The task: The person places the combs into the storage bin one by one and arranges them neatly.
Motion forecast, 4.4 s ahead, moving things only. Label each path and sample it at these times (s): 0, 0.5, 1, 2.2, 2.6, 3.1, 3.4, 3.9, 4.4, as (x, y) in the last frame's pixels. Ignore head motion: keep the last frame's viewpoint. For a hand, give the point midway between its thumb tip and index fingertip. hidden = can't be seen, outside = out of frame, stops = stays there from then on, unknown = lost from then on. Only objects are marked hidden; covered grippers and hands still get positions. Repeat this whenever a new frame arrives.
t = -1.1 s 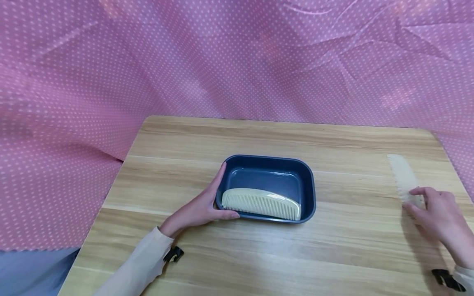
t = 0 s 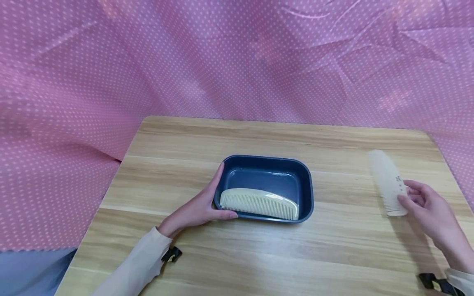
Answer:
translucent cream comb with printed markings: (388, 182) (372, 174) (355, 174) (314, 177) (302, 181) (288, 189) (283, 190) (271, 192) (259, 198)
right hand: (394, 189) (381, 183) (369, 183) (338, 186) (328, 186) (315, 188) (309, 188) (298, 190) (286, 193)

